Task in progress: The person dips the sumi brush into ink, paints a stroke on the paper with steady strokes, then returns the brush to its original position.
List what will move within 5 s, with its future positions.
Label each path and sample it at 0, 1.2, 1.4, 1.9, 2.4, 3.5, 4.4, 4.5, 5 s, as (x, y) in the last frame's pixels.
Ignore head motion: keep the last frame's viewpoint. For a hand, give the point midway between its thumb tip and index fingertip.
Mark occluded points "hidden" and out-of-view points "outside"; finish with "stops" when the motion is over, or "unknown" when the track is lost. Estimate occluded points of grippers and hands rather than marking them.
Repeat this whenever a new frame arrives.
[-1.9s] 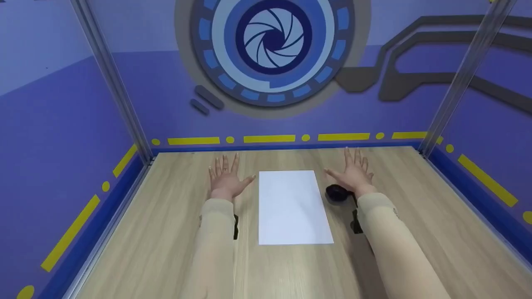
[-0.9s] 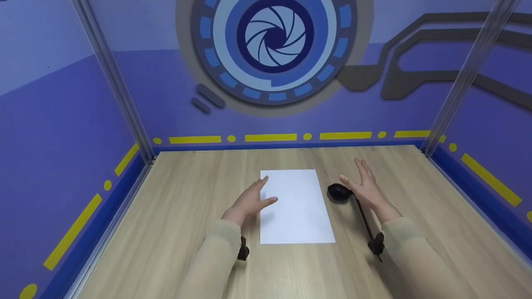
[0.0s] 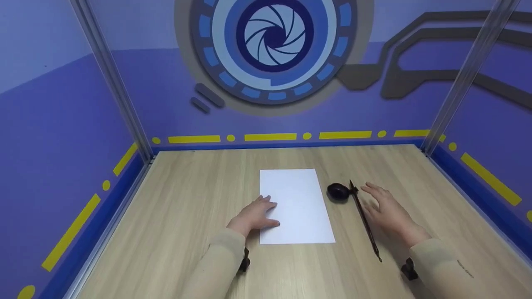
dark wooden sumi brush: (366, 221) (366, 220) (365, 220) (363, 215) (364, 197) (380, 167) (382, 176) stops
right hand: (366, 199) (365, 220) (365, 221) (362, 214) (364, 195) (377, 169) (378, 178) stops

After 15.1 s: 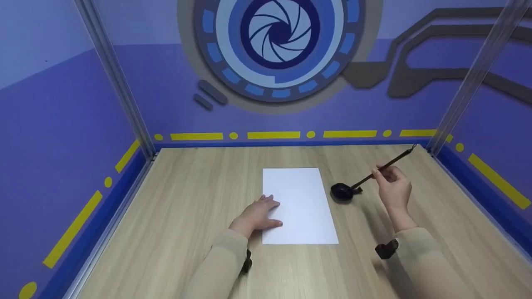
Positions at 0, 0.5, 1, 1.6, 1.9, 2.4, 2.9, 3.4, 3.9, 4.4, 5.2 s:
dark wooden sumi brush: (382, 168) (382, 164) (374, 157) (346, 155) (332, 158) (312, 162) (302, 167) (300, 169) (300, 170) (303, 170) (308, 170)
right hand: (376, 170) (380, 165) (370, 159) (344, 157) (330, 158) (310, 164) (303, 168) (300, 170) (300, 172) (302, 172) (307, 172)

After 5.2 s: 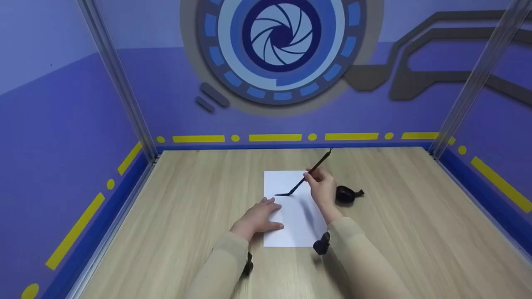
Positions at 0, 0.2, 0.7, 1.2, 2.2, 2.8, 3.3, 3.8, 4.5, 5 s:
dark wooden sumi brush: (309, 173) (312, 172) (317, 172) (322, 172) (335, 172) (340, 172) (343, 171) (368, 155) (378, 161) (386, 164)
right hand: (308, 175) (310, 175) (315, 175) (320, 175) (332, 174) (338, 174) (341, 173) (363, 155) (375, 160) (378, 166)

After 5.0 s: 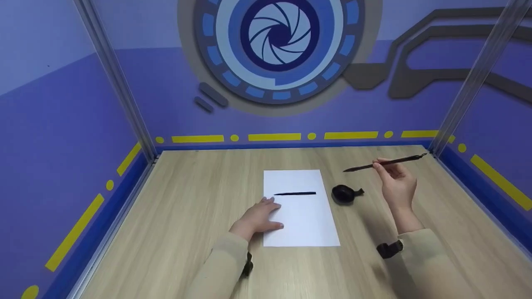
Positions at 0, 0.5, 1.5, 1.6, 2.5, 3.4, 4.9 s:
dark wooden sumi brush: (385, 163) (377, 178) (364, 214) (364, 215) (365, 218) (370, 222) (370, 222)
right hand: (377, 165) (371, 179) (362, 215) (364, 216) (363, 220) (366, 223) (369, 218)

